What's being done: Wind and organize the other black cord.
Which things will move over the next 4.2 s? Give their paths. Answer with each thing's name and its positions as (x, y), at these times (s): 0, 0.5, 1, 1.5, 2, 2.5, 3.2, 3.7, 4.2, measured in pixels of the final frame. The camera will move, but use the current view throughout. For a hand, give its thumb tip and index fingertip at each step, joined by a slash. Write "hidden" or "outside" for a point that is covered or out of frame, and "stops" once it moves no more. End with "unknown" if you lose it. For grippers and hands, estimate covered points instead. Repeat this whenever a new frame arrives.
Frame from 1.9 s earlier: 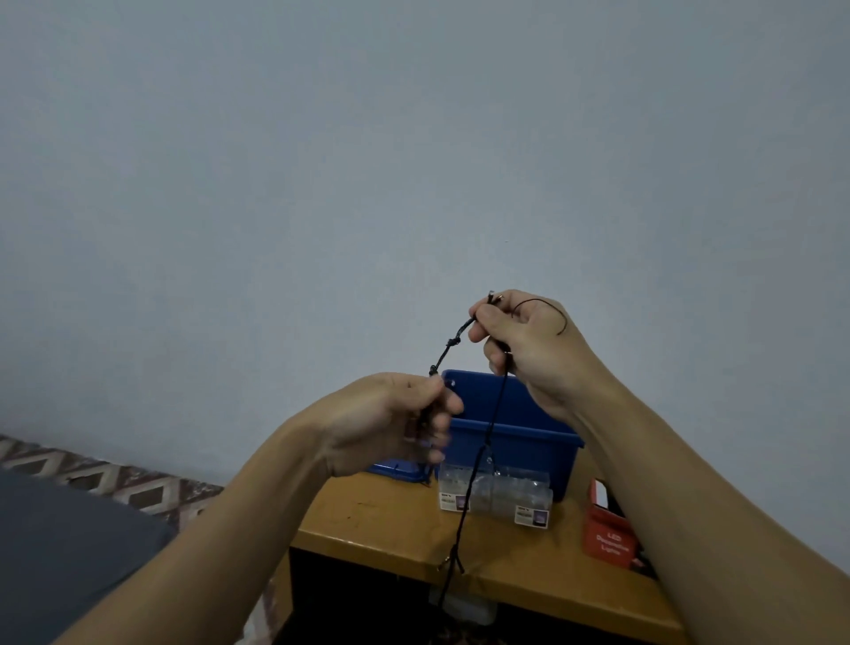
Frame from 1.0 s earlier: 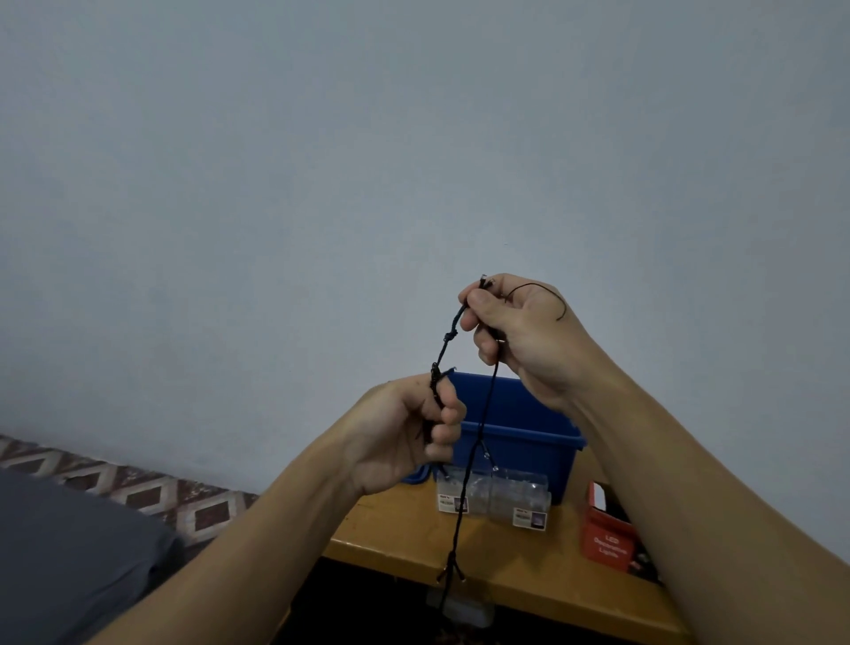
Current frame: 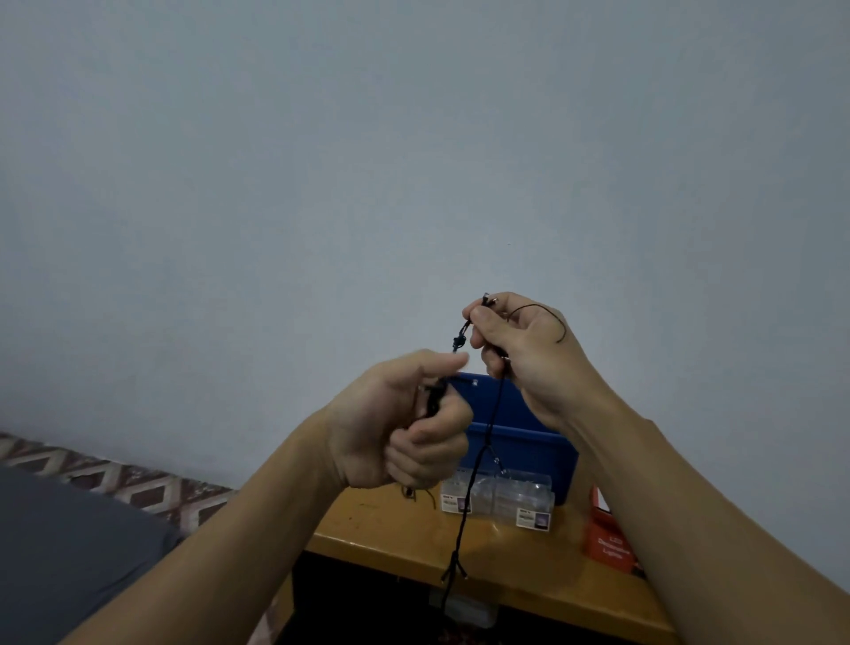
black string-light cord: (499, 388) (428, 399) (416, 392) (425, 384) (437, 372) (485, 417) (427, 380) (413, 401) (424, 389)
left hand: (481, 369)/(428, 433) (410, 301)/(448, 291) (396, 292)/(426, 287) (395, 318)/(416, 325) (449, 333)/(430, 405) (465, 340)/(430, 390) (413, 301)/(452, 314) (385, 302)/(404, 279) (411, 326)/(434, 321)
right hand: (478, 309)/(468, 323) (441, 413)/(433, 434) (441, 412)/(453, 449) (458, 380)/(507, 401) (471, 349)/(460, 349) (455, 368)/(448, 381) (441, 429)/(442, 452) (449, 437)/(459, 452) (467, 385)/(498, 410)

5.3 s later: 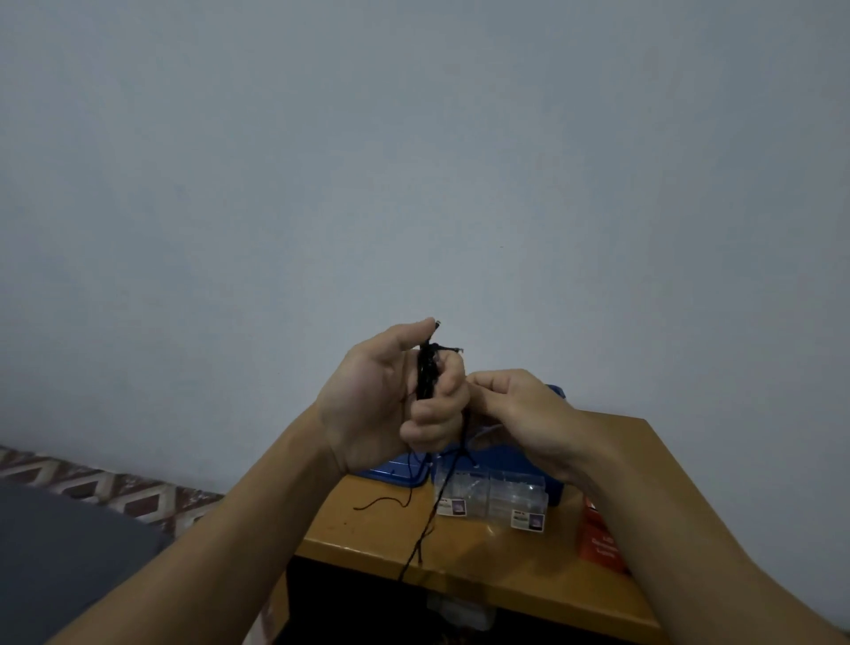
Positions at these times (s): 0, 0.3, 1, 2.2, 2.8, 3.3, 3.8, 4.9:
black string-light cord: (426, 375) (430, 379) (409, 365) (396, 349) (428, 403) (430, 404) (435, 372) (378, 345)
left hand: (443, 328)/(448, 391) (424, 308)/(483, 346) (414, 306)/(428, 295) (406, 371)/(429, 341) (454, 349)/(447, 437) (441, 343)/(433, 387) (407, 290)/(472, 312) (350, 279)/(385, 286)
right hand: (451, 378)/(444, 415) (442, 407)/(436, 429) (440, 415)/(462, 463) (457, 379)/(477, 406) (457, 356)/(459, 376) (444, 380)/(450, 422) (436, 418)/(434, 429) (448, 425)/(468, 455)

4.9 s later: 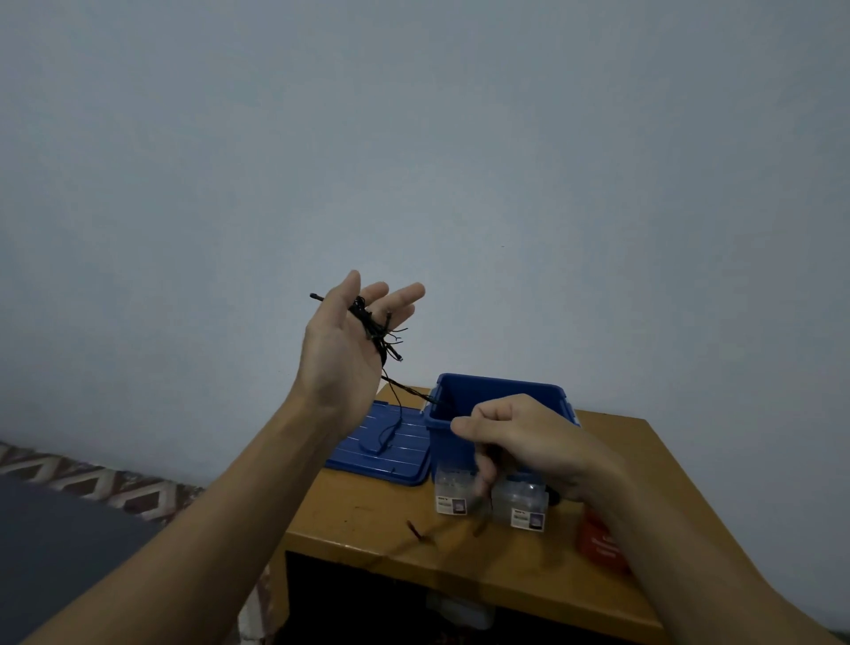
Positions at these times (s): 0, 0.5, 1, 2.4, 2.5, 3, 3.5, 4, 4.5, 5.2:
black string-light cord: (380, 343) (399, 377) (431, 404) (424, 359) (419, 357) (398, 347) (389, 350) (431, 414) (427, 377) (429, 371)
left hand: (352, 278)/(387, 285) (396, 295)/(400, 305) (436, 320)/(436, 427) (399, 281)/(458, 307) (394, 281)/(449, 303) (369, 274)/(413, 288) (370, 281)/(398, 303) (440, 331)/(478, 431) (451, 326)/(422, 402) (425, 303)/(490, 317)
right hand: (450, 423)/(469, 453) (468, 385)/(493, 407) (459, 356)/(464, 373) (441, 414)/(437, 462) (438, 422)/(434, 465) (443, 433)/(454, 458) (466, 403)/(511, 427) (472, 347)/(496, 366) (461, 370)/(449, 408) (439, 410)/(434, 442)

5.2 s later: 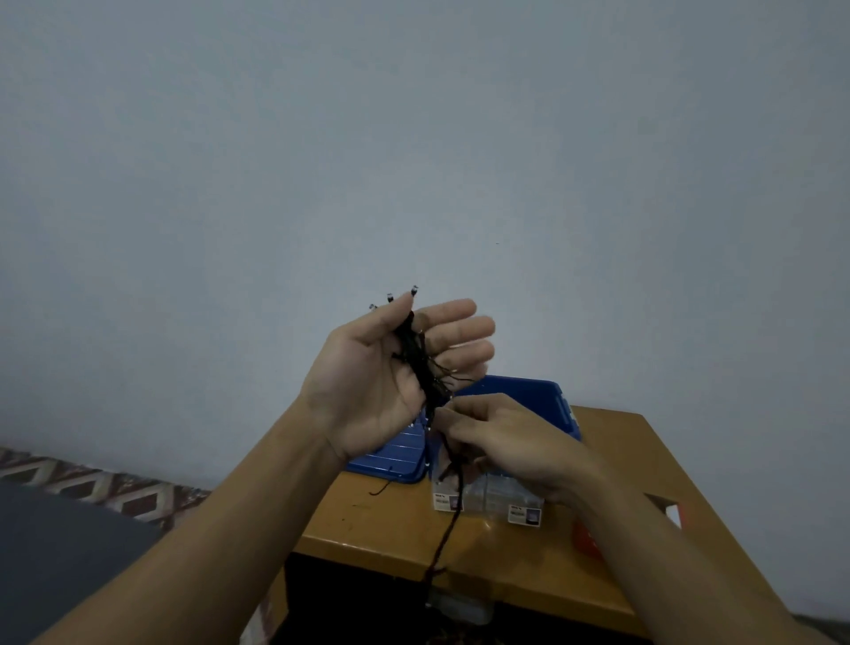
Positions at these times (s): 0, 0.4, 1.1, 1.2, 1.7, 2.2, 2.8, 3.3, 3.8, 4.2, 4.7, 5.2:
black string-light cord: (422, 368) (406, 350) (407, 352) (410, 360) (417, 402) (420, 418) (444, 399) (436, 377) (418, 358) (414, 356) (427, 392) (424, 415)
left hand: (417, 301)/(482, 313) (379, 277)/(425, 291) (401, 285)/(402, 299) (401, 286)/(408, 305) (423, 315)/(453, 382) (440, 323)/(446, 476) (467, 354)/(518, 373) (429, 302)/(468, 300) (416, 296)/(478, 303) (417, 292)/(471, 322) (425, 312)/(449, 363) (441, 328)/(437, 449)
right hand: (433, 408)/(428, 440) (427, 429)/(431, 454) (464, 383)/(482, 413) (468, 381)/(486, 398) (464, 380)/(479, 399) (455, 375)/(457, 395) (451, 416)/(429, 404) (437, 433)/(427, 448) (439, 435)/(451, 457) (447, 419)/(484, 449) (455, 405)/(493, 420) (451, 379)/(455, 363)

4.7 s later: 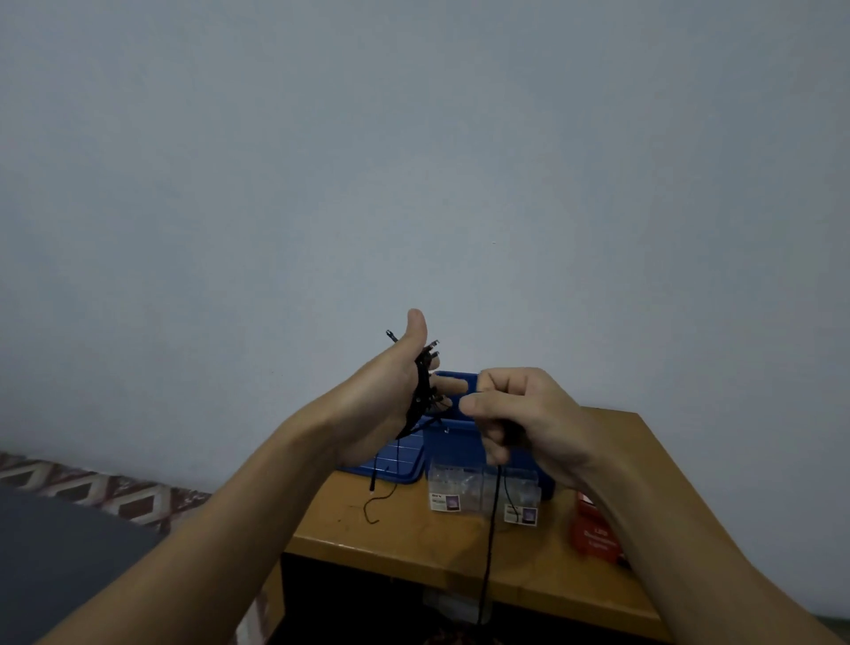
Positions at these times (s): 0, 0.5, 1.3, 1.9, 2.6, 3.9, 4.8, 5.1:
black string-light cord: (422, 392) (419, 415) (421, 407) (418, 355) (416, 352) (426, 416) (442, 398) (433, 374)
left hand: (421, 312)/(445, 363) (436, 328)/(433, 449) (432, 316)/(494, 410) (380, 267)/(465, 302) (377, 269)/(439, 296) (435, 331)/(469, 400) (427, 296)/(524, 366) (388, 278)/(489, 326)
right hand: (450, 405)/(488, 420) (447, 379)/(450, 363) (441, 388)/(423, 410) (436, 430)/(425, 447) (435, 412)/(469, 454) (470, 355)/(484, 380) (473, 415)/(457, 422) (439, 424)/(434, 433)

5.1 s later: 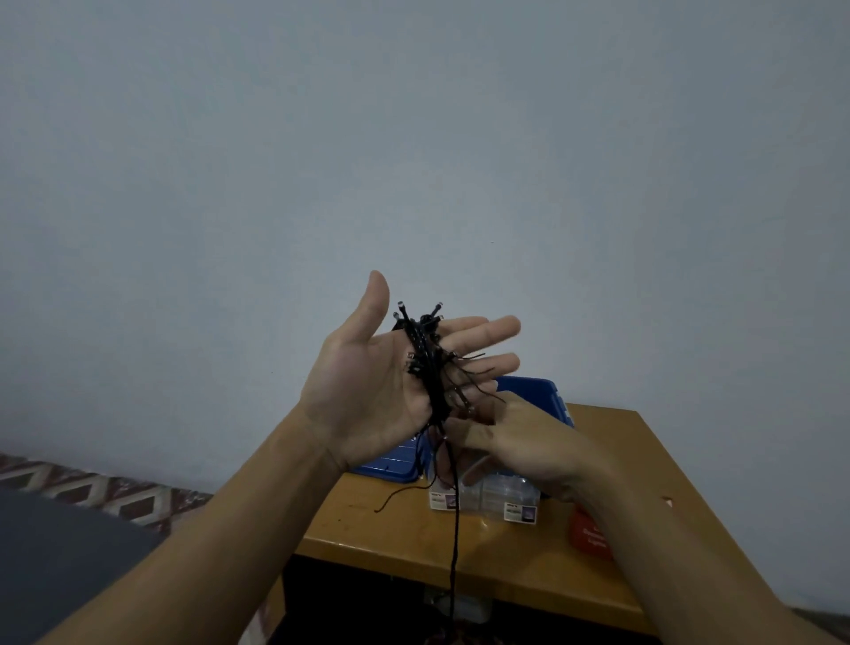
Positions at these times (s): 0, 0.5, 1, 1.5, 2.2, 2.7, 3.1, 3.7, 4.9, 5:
black string-light cord: (430, 372) (420, 356) (420, 356) (419, 371) (426, 425) (427, 398) (432, 371) (417, 356) (421, 391) (424, 398)
left hand: (385, 278)/(486, 324) (366, 273)/(444, 302) (382, 277)/(461, 329) (399, 289)/(432, 337) (443, 329)/(466, 484) (444, 335)/(501, 408) (392, 283)/(494, 328) (363, 275)/(436, 300) (405, 301)/(435, 350) (413, 309)/(443, 366)
right hand: (437, 422)/(432, 431) (433, 456)/(432, 477) (439, 425)/(471, 457) (456, 383)/(495, 414) (465, 361)/(469, 380) (452, 371)/(445, 401) (441, 421)/(432, 430) (431, 439)/(432, 459) (462, 388)/(509, 417) (466, 376)/(504, 410)

